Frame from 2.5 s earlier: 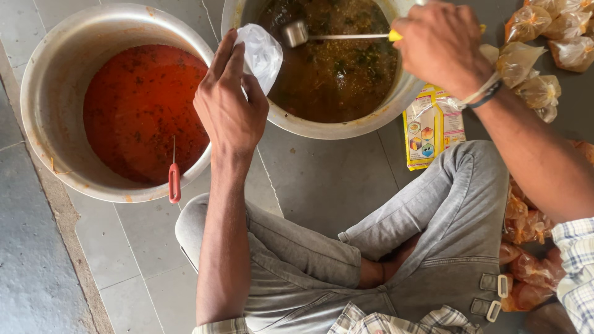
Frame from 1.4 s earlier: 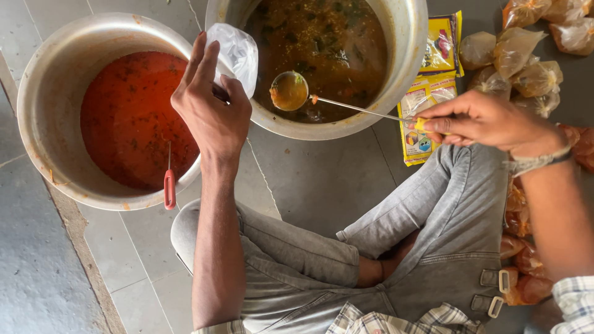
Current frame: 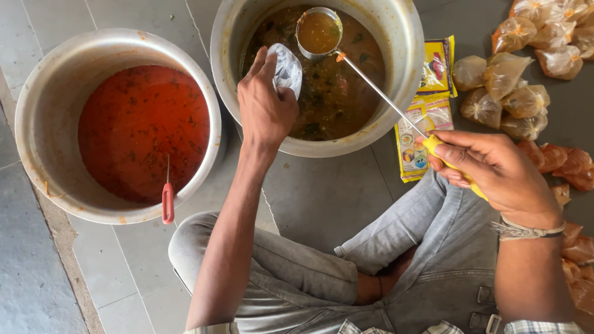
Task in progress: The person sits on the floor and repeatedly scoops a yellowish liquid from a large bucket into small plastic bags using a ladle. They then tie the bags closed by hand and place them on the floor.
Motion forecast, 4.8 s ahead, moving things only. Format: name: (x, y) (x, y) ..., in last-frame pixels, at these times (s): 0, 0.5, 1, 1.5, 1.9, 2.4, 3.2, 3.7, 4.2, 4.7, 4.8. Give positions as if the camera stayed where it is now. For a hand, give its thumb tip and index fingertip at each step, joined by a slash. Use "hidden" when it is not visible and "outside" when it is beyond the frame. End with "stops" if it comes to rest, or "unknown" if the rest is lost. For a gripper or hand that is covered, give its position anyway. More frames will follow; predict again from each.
yellow-handled metal ladle: (392, 105) (381, 115) (380, 115) (385, 110) (382, 112) (385, 105) (377, 121) (386, 106) (373, 99) (377, 98) (378, 98)
small clear plastic bag: (286, 71) (283, 70) (287, 74) (290, 80) (287, 80) (279, 72) (262, 61) (262, 64) (273, 78) stops
left hand: (272, 91)/(270, 52) (273, 88)/(263, 42) (279, 90)/(268, 46) (279, 86)/(266, 42) (279, 86)/(264, 41) (274, 86)/(256, 39) (257, 77)/(236, 25) (255, 79)/(237, 29) (268, 78)/(242, 34) stops
right hand: (441, 150)/(419, 147) (422, 157)/(412, 138) (416, 154)/(414, 131) (420, 150)/(421, 127) (417, 150)/(420, 125) (424, 149)/(410, 135) (415, 136)/(410, 124) (441, 149)/(429, 136) (415, 132)/(415, 113) (416, 130)/(419, 109) (416, 130)/(419, 109)

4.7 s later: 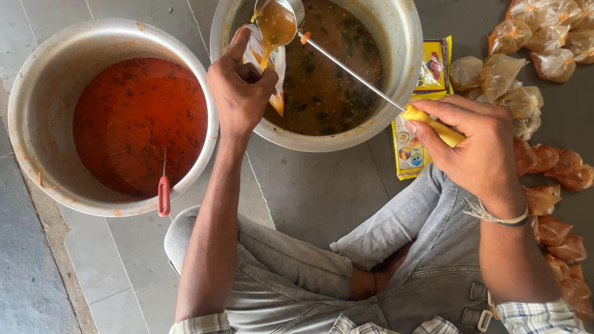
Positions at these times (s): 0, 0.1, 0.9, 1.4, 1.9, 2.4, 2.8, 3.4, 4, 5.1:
yellow-handled metal ladle: (373, 88) (374, 89) (373, 90) (373, 101) stops
small clear plastic bag: (270, 71) (270, 71) (289, 83) (321, 110) (324, 114) (322, 121) (320, 116) (328, 119) (327, 127) (343, 127)
left hand: (264, 72)/(240, 28) (264, 73)/(239, 29) (271, 98)/(273, 40) (298, 128)/(326, 75) (297, 127)/(330, 81) (290, 114)/(309, 71) (296, 99)/(295, 95) (311, 106)/(297, 108) (290, 120)/(291, 110) (308, 132)/(318, 111)
right hand: (411, 122)/(414, 102) (411, 123)/(414, 102) (396, 102)/(403, 97) (365, 94)/(363, 78) (335, 88)/(332, 70) (340, 100)/(339, 91) (339, 95)/(345, 89) (345, 95)/(345, 89) (352, 113)/(346, 104) (379, 113)/(367, 104)

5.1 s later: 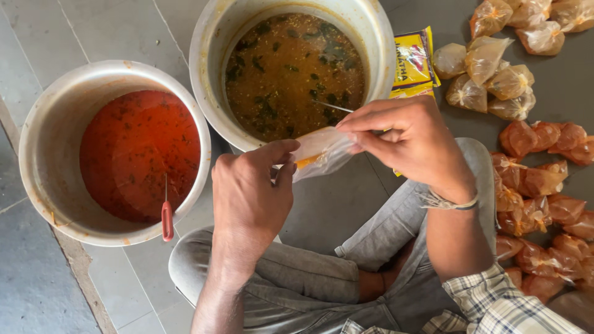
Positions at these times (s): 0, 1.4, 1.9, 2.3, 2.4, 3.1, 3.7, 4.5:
small clear plastic bag: (321, 152) (315, 181) (306, 184) (318, 196) (321, 200) (307, 182) (261, 132) (195, 72)
left hand: (286, 162)/(293, 141) (289, 183)/(291, 179) (277, 195)/(283, 185) (279, 208)/(280, 207) (284, 221)/(286, 222) (258, 209)/(263, 206) (242, 173)/(247, 164) (198, 146)/(208, 149)
right hand: (357, 132)/(342, 126) (358, 171)/(342, 157) (357, 160)/(358, 147) (355, 198)/(364, 192) (360, 204)/(369, 198) (345, 178)/(346, 174) (296, 156)/(314, 154) (312, 90)/(313, 98)

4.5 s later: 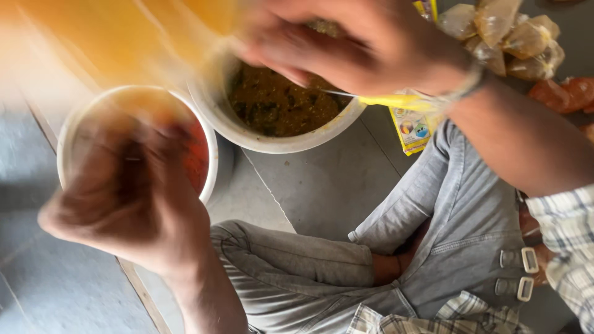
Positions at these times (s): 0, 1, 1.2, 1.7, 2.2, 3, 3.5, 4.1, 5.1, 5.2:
small clear plastic bag: (139, 42) (270, 131) (270, 129) (269, 131) (270, 131) (264, 132) (265, 132) (264, 136) (277, 137) (270, 139)
left hand: (163, 117)/(173, 119) (249, 124)/(243, 110) (254, 132)/(247, 114) (258, 132)/(246, 115) (264, 131)/(251, 108) (270, 131)/(251, 109) (272, 132)/(254, 108) (255, 135)/(253, 118) (253, 132)/(251, 121) (258, 133)/(252, 121)
right hand: (261, 44)/(269, 54) (280, 114)/(276, 118) (282, 116)/(271, 117) (278, 116)/(270, 117) (276, 121)/(278, 124) (280, 121)/(280, 125) (280, 122)/(281, 126) (279, 125)/(274, 128) (279, 137)/(276, 130) (281, 136)/(275, 119)

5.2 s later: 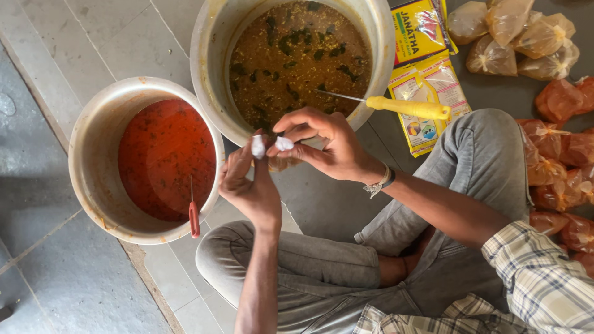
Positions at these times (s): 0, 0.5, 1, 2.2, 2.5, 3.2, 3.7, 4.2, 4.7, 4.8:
small clear plastic bag: (277, 155) (291, 163) (291, 156) (305, 164) (292, 163) (281, 153) (282, 137) (283, 150) (296, 151) (298, 150)
left hand: (265, 148)/(258, 136) (280, 152)/(267, 145) (282, 151)/(273, 143) (277, 155)/(280, 154) (276, 157)/(283, 158) (286, 162)/(273, 152) (253, 147)/(247, 158) (259, 154)/(258, 163) (283, 159)/(274, 143) (282, 156)/(278, 142)
right hand: (288, 153)/(282, 136) (289, 155)/(280, 153) (288, 148)/(287, 138) (295, 154)/(287, 151) (298, 149)/(283, 143) (289, 147)/(277, 145) (304, 127)/(291, 119) (294, 136)/(292, 134) (295, 130)/(295, 133) (294, 130)/(294, 133)

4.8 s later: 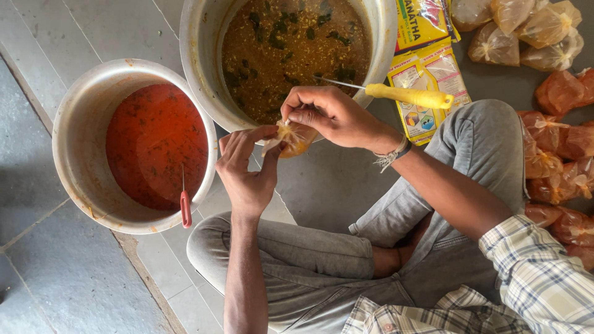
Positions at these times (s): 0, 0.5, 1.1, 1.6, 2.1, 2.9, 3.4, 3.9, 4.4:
small clear plastic bag: (292, 138) (290, 138) (289, 140) (288, 140) (288, 143) (290, 143) (288, 139) (279, 137) (278, 144)
left hand: (276, 144)/(272, 129) (279, 143)/(275, 128) (277, 147)/(277, 131) (271, 147)/(272, 127) (274, 148)/(276, 135) (273, 149)/(269, 138) (271, 144)/(270, 132) (263, 141)/(260, 132) (255, 144)/(244, 135)
right hand: (289, 117)/(288, 120) (291, 116)/(290, 114) (293, 138)/(287, 116) (295, 132)/(291, 118) (295, 136)/(279, 118) (291, 137)/(287, 130) (288, 130)/(291, 119) (294, 130)/(287, 123) (293, 132)/(291, 128)

